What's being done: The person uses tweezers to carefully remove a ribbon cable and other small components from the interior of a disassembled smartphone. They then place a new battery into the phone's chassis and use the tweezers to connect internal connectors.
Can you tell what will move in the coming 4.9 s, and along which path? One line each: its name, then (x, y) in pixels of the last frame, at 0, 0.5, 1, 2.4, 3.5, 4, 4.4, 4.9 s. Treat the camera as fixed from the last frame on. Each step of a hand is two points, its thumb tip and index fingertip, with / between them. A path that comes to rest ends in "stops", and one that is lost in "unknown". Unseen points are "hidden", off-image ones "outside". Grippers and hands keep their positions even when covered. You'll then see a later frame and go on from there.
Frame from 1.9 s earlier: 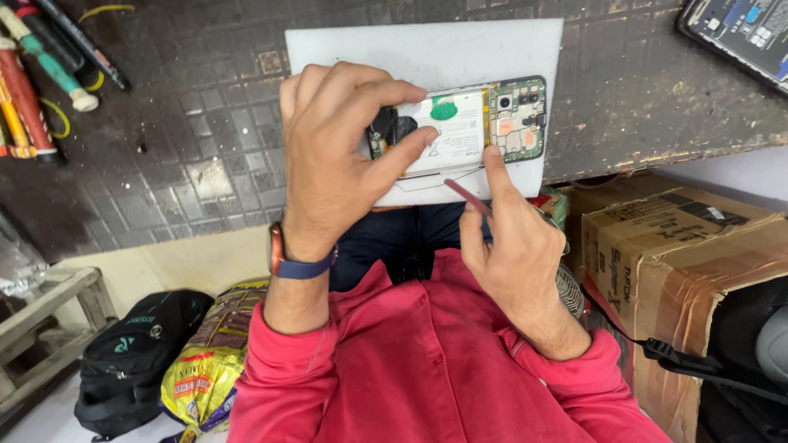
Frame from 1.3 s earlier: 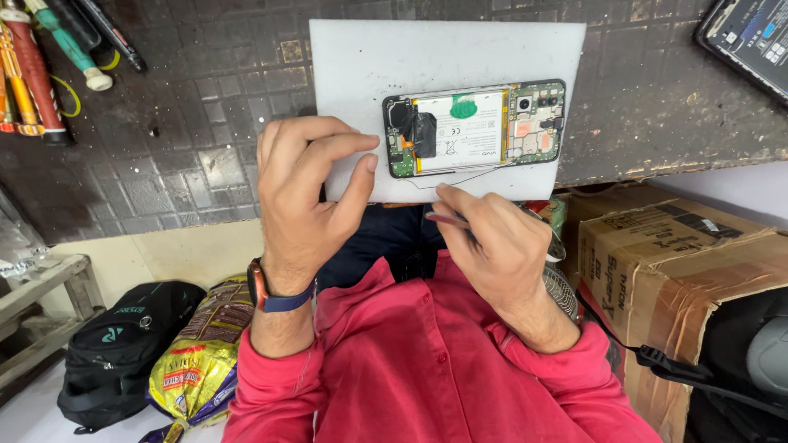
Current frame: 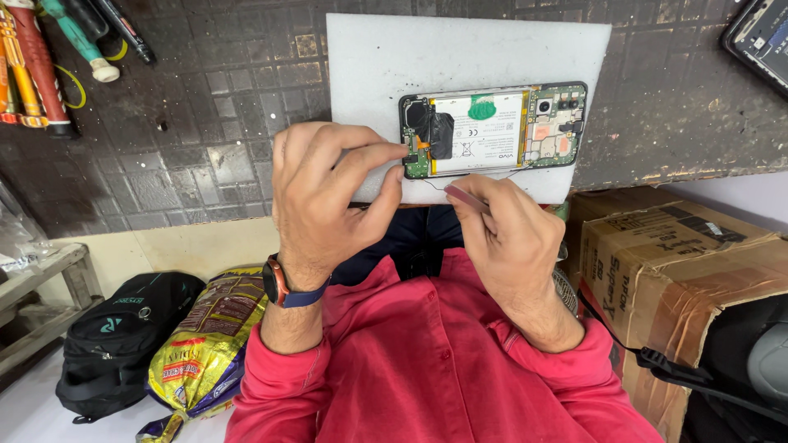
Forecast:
metal tweezers: (473, 202) (474, 200) (469, 191) (471, 190) (468, 191) (466, 191) (456, 192) (449, 195)
left hand: (395, 166)/(397, 152) (398, 168)/(403, 152) (395, 166)/(410, 153) (400, 171)/(416, 151) (402, 175)/(420, 148) (409, 184)/(424, 156) stops
right hand: (453, 192)/(466, 186) (456, 186)/(468, 178) (451, 183)/(463, 171) (451, 182)/(464, 173) (452, 184)/(462, 173) (448, 183)/(461, 174) (443, 184)/(453, 170) (444, 184)/(451, 175)

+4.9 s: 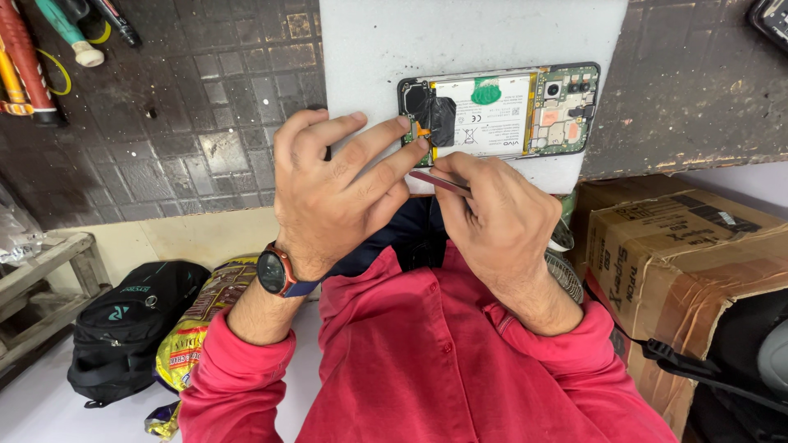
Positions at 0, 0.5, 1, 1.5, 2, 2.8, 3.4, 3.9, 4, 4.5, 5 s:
metal tweezers: (448, 186) (446, 192) (445, 192) (461, 214) (447, 210) (539, 197) (540, 223) (578, 219) (578, 217) (593, 207) (594, 203)
left hand: (408, 176)/(419, 145) (397, 171)/(418, 150) (397, 166)/(419, 152) (384, 156)/(425, 155) (405, 170)/(425, 155) (388, 156)/(424, 155) (387, 156)/(428, 153) (390, 150)/(427, 150) (389, 151)/(428, 151) (482, 173)/(494, 151) (498, 159)/(500, 146)
right hand: (443, 173)/(450, 164) (440, 181)/(451, 168) (438, 180)/(448, 169) (450, 193)/(454, 175) (453, 196)/(443, 162) (505, 192)/(504, 180) (504, 203)/(517, 191) (549, 206)/(582, 196) (549, 202)/(583, 191) (575, 196)/(596, 188) (569, 191)/(590, 185)

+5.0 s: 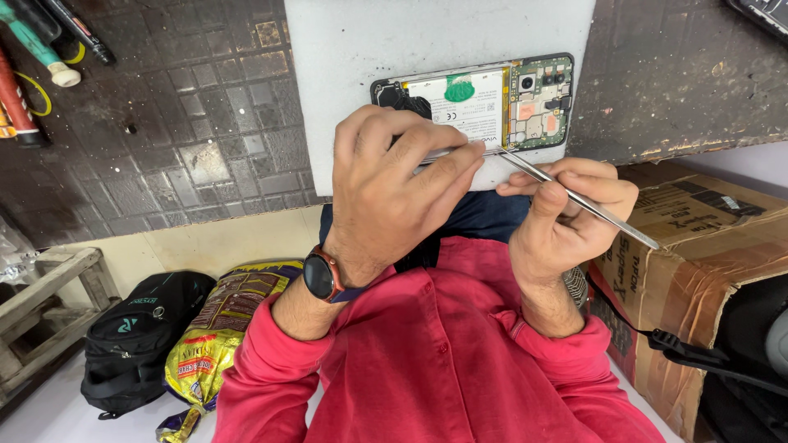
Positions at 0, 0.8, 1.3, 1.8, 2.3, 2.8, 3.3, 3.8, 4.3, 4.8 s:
metal tweezers: (579, 199) (599, 189) (603, 184) (600, 188) (602, 185) (600, 187) (599, 190) (594, 198) (600, 194) (604, 182)
left hand: (475, 161)/(475, 148) (475, 152)/(473, 146) (477, 160)/(476, 150) (482, 168)/(477, 148) (480, 159)/(480, 149) (473, 164)/(480, 152) (471, 177)/(483, 154) (470, 175)/(485, 151) (464, 172)/(475, 154) (464, 171)/(470, 156)
right hand: (552, 189)/(576, 181) (571, 177)/(579, 172) (571, 173)/(583, 170) (572, 177)/(583, 173) (572, 174)/(584, 170) (565, 171)/(581, 172) (566, 173)/(580, 172) (555, 174)/(577, 174) (546, 171)/(574, 162) (544, 161)/(584, 158)

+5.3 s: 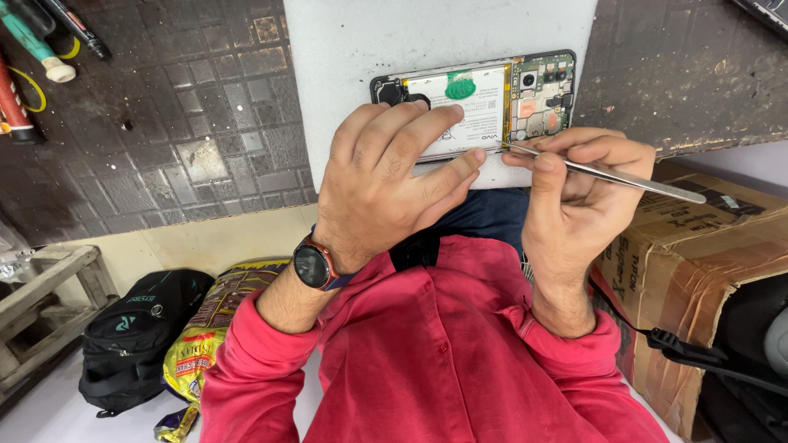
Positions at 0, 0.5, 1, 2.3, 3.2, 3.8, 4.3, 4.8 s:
metal tweezers: (603, 172) (584, 175) (550, 179) (509, 180) (505, 183) (500, 190) (501, 194) (485, 224)
left hand: (466, 168)/(471, 155) (461, 170)/(460, 156) (415, 168)/(408, 143) (397, 153)/(392, 140) (390, 151)/(387, 137) (395, 152)/(384, 141) stops
right hand: (546, 151)/(584, 149) (516, 152)/(559, 159) (483, 164)/(527, 164) (445, 169)/(489, 158) (444, 172)/(488, 164) (439, 173)/(482, 170) (442, 176)/(482, 173) (433, 201)/(472, 202)

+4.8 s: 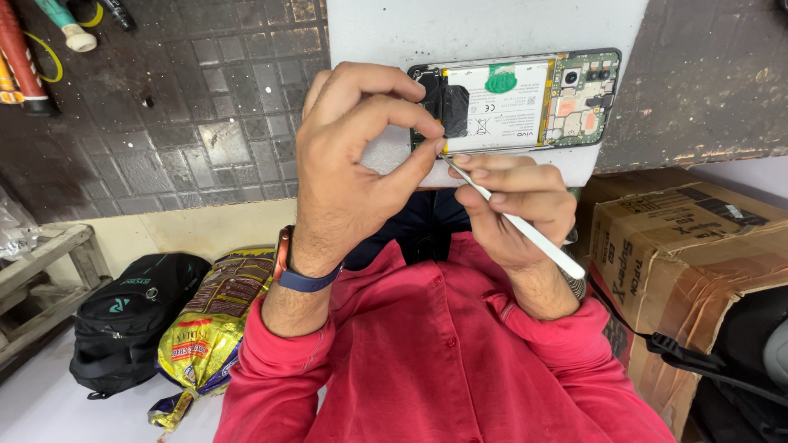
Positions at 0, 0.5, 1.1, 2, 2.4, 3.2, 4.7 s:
metal tweezers: (515, 219) (510, 224) (526, 208) stops
right hand: (461, 193)/(503, 196) (460, 191)/(495, 204) (474, 178)/(515, 187) (469, 175)/(508, 184) (471, 174)/(514, 183) (468, 174)/(511, 185) (459, 159)/(508, 171)

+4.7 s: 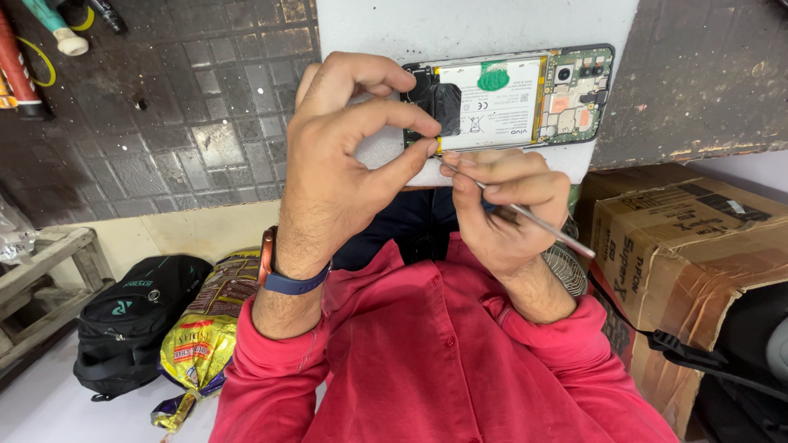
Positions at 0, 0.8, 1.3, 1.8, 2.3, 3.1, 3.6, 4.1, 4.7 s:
metal tweezers: (516, 207) (525, 199) (507, 219) (491, 227) (509, 219) (520, 193) (524, 214) (520, 206) (511, 209)
right hand: (453, 160)/(502, 172) (462, 160)/(519, 163) (450, 181)/(498, 192) (437, 180)/(477, 194) (449, 180)/(498, 187) (464, 169)/(510, 168) (465, 175)/(517, 181) (458, 162)/(518, 169) (457, 173)/(507, 186)

